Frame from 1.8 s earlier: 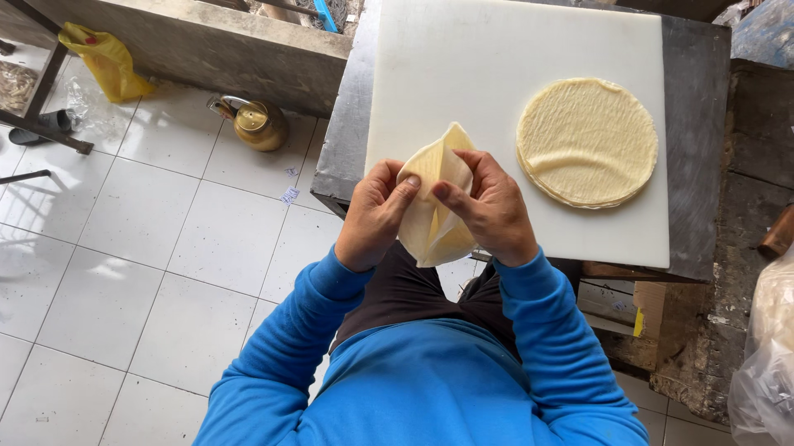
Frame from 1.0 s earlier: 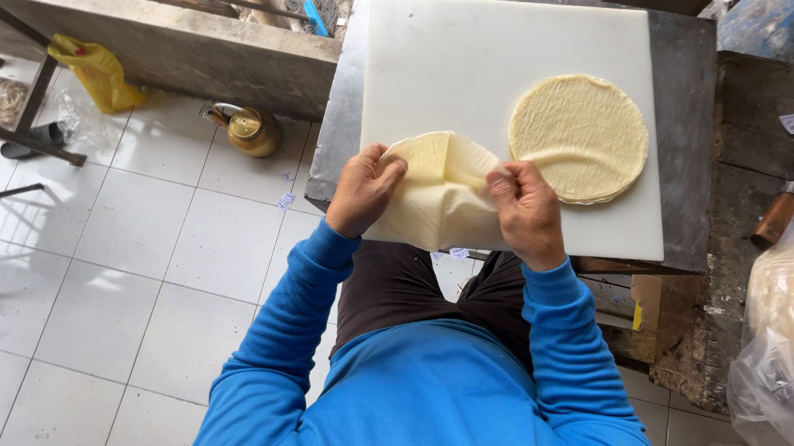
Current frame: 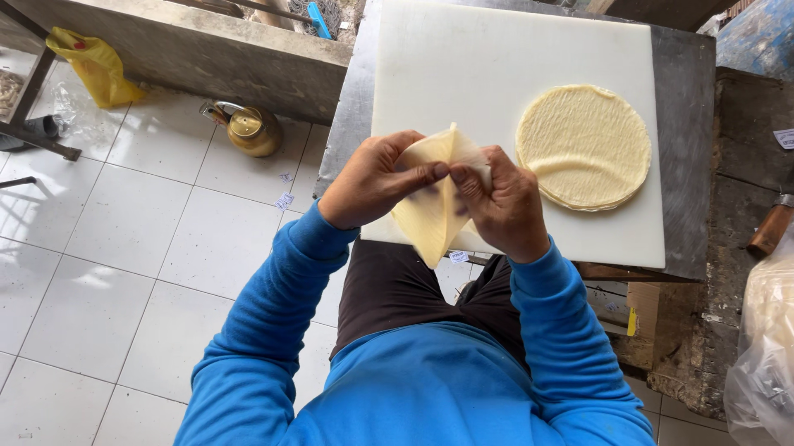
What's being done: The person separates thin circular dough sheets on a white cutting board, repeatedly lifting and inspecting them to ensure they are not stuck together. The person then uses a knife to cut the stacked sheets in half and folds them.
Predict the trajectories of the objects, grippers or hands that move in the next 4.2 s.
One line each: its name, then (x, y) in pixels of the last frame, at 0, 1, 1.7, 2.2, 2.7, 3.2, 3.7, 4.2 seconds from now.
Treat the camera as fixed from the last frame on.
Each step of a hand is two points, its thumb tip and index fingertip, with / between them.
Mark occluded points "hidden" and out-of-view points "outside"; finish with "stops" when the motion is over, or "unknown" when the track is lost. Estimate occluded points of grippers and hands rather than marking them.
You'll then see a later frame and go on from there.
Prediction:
thin round dough sheet: (424, 208) (409, 141) stops
thin round dough sheet: (459, 180) (691, 164) (540, 243) (580, 134) (575, 135) (579, 134) (573, 144) (573, 144)
left hand: (440, 170)/(441, 162) (473, 140)/(499, 125) (525, 204)/(549, 210) (531, 124)/(522, 78) (516, 122)/(514, 79) (517, 121)/(514, 79) (522, 119)/(525, 81) (565, 201)/(577, 158)
right hand: (456, 174)/(459, 171) (644, 170)/(631, 185) (611, 238)/(581, 208) (630, 118)/(634, 125) (628, 119)/(635, 126) (625, 142)/(647, 112) (626, 128)/(651, 100) (579, 152)/(590, 110)

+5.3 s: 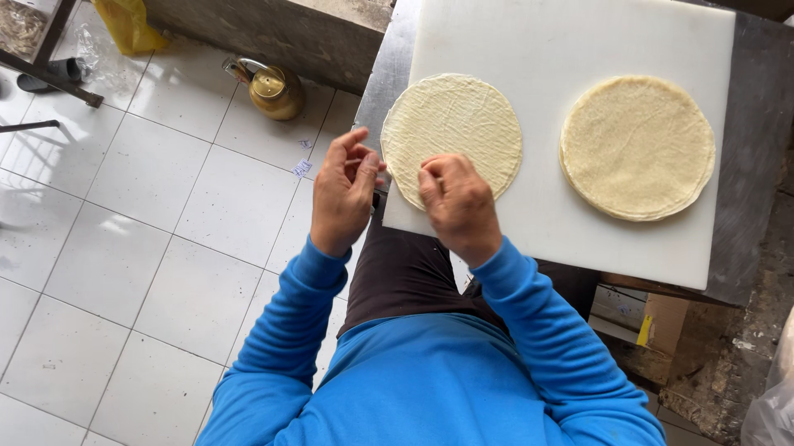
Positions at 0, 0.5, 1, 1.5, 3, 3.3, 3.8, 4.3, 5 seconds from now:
thin round dough sheet: (452, 136) (455, 135) (447, 150) (450, 151) (498, 162) (499, 165) (491, 186) (471, 218) (487, 220)
thin round dough sheet: hidden hidden hidden hidden hidden hidden (505, 199) (497, 224) (504, 221)
left hand: (377, 159)/(369, 130) (380, 166)/(377, 142) (420, 186)/(418, 162) (421, 194)/(430, 184) (462, 205)/(497, 166) (482, 193)/(483, 162) (469, 190)/(470, 184) (464, 172)/(467, 169) (491, 191)/(496, 169)
right hand: (420, 172)/(428, 172) (420, 176)/(427, 174) (444, 184)/(445, 172) (443, 199)/(454, 173) (504, 194)/(501, 182) (503, 194)/(500, 183) (519, 181)/(506, 173) (517, 196)/(508, 187) (528, 198)/(524, 195)

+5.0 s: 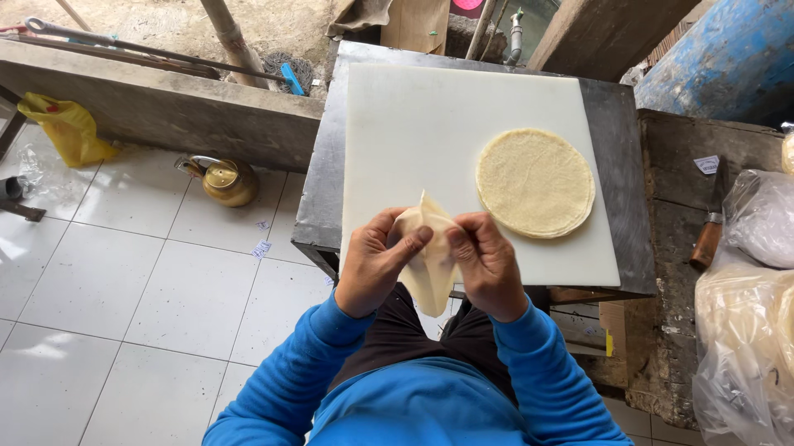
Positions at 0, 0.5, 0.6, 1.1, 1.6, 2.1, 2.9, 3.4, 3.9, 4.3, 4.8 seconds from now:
thin round dough sheet: (424, 258) (431, 268) (433, 267) (432, 266) (447, 290) (447, 292) (439, 243) (395, 215) (465, 209) (466, 224) (412, 167)
thin round dough sheet: (439, 258) (445, 268) (450, 267) (452, 271) (470, 286) (481, 282) (530, 271) (596, 298) (609, 314) (608, 314) (609, 302)
left hand: (423, 234)/(426, 216) (431, 242)/(429, 232) (422, 238)/(420, 234) (430, 235)/(431, 221) (463, 241)/(460, 235) (469, 241)/(467, 236) (392, 200)/(399, 199) (409, 147)/(411, 155) (511, 164)/(504, 162) (507, 161)/(518, 176) (438, 167)/(448, 182)
right hand: (454, 235)/(451, 234) (466, 239)/(465, 237) (466, 240)/(465, 238) (455, 231)/(458, 229) (493, 248)/(471, 235) (502, 251)/(488, 236) (577, 263)/(563, 256) (644, 282)/(631, 279) (656, 293)/(640, 290) (656, 294)/(642, 291) (639, 276)/(624, 273)

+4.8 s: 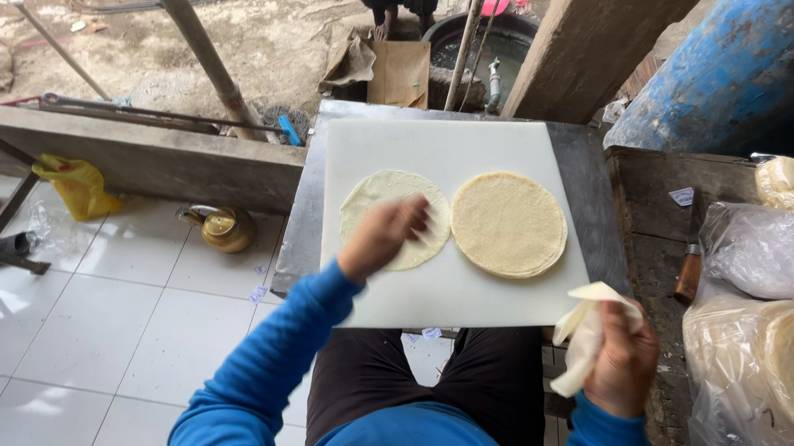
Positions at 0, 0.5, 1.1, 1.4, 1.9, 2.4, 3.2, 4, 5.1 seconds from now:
thin round dough sheet: (588, 332) (464, 329) (500, 296) (496, 221) (502, 220) (502, 219) (501, 217) (511, 211) (514, 203)
left hand: (415, 203)/(428, 217) (436, 287)/(469, 289) (467, 282)/(497, 265) (471, 196)/(463, 179) (458, 192)/(450, 169) (462, 201)/(455, 167) (459, 196)/(450, 166) (466, 196)/(460, 165) (469, 188)/(463, 164)
right hand: (614, 305)/(601, 302) (558, 296)/(534, 271) (564, 263)/(552, 265) (535, 202)/(541, 193) (547, 201)/(557, 189) (511, 178)/(516, 175) (523, 171)/(526, 160) (559, 216)/(569, 219) (507, 261)/(513, 247)

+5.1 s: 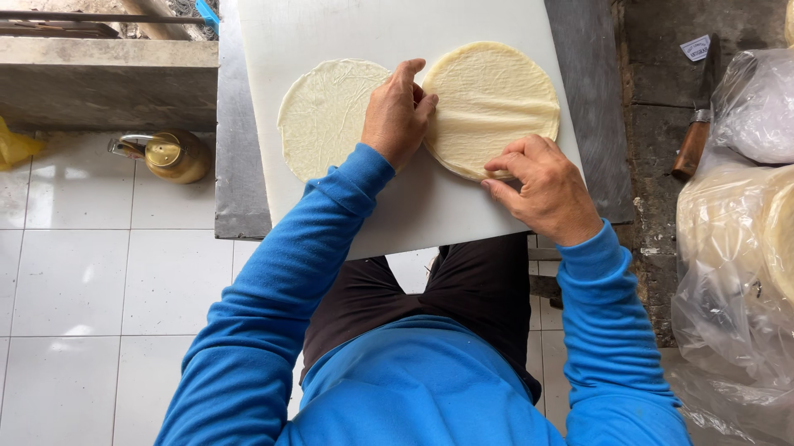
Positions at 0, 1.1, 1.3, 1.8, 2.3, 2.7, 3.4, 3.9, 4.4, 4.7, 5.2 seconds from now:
thin round dough sheet: (333, 119) (333, 119) (333, 119) (333, 119) (333, 119) (333, 119) (333, 119) (355, 133) (353, 220) (420, 266) (484, 116)
left hand: (433, 97)/(421, 64) (429, 89)/(420, 64) (429, 92)/(420, 64) (430, 95)/(420, 65) (425, 87)/(416, 65) (426, 94)/(413, 67) (409, 98)/(407, 74) (314, 97)/(306, 89) (376, 188)/(405, 174) (434, 242)/(468, 229) (455, 46)/(448, 23)
right hand: (485, 187)/(491, 168) (569, 96)/(575, 100) (549, 104)/(560, 106) (548, 102)/(558, 106) (541, 95)/(558, 88) (493, 133)/(508, 89) (486, 147)/(501, 101) (442, 197)/(452, 171) (409, 208)/(382, 135) (474, 262)/(445, 197) (530, 81)/(534, 81)

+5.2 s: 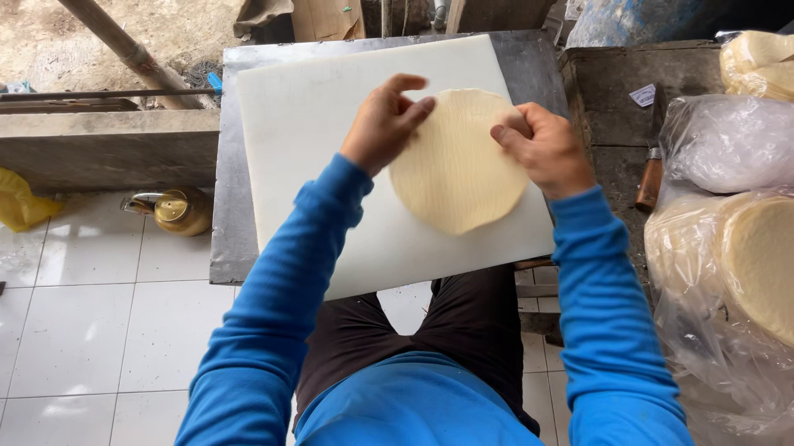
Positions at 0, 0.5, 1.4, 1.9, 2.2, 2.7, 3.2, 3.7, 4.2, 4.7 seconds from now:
left hand: (431, 104)/(424, 85) (417, 134)/(406, 96) (408, 148)/(399, 94) (409, 153)/(406, 93) (412, 149)/(406, 95) (418, 159)/(409, 99) (417, 161)/(415, 102) (418, 171)/(416, 114) (453, 193)/(460, 154) (453, 194)/(448, 148)
right hand: (497, 130)/(502, 130) (500, 129)/(510, 124) (506, 154)/(525, 125) (506, 168)/(509, 150) (517, 167)/(520, 151) (511, 182)/(518, 161) (510, 182)/(512, 173) (512, 187)/(516, 178) (490, 185)/(491, 157) (450, 151)/(458, 117)

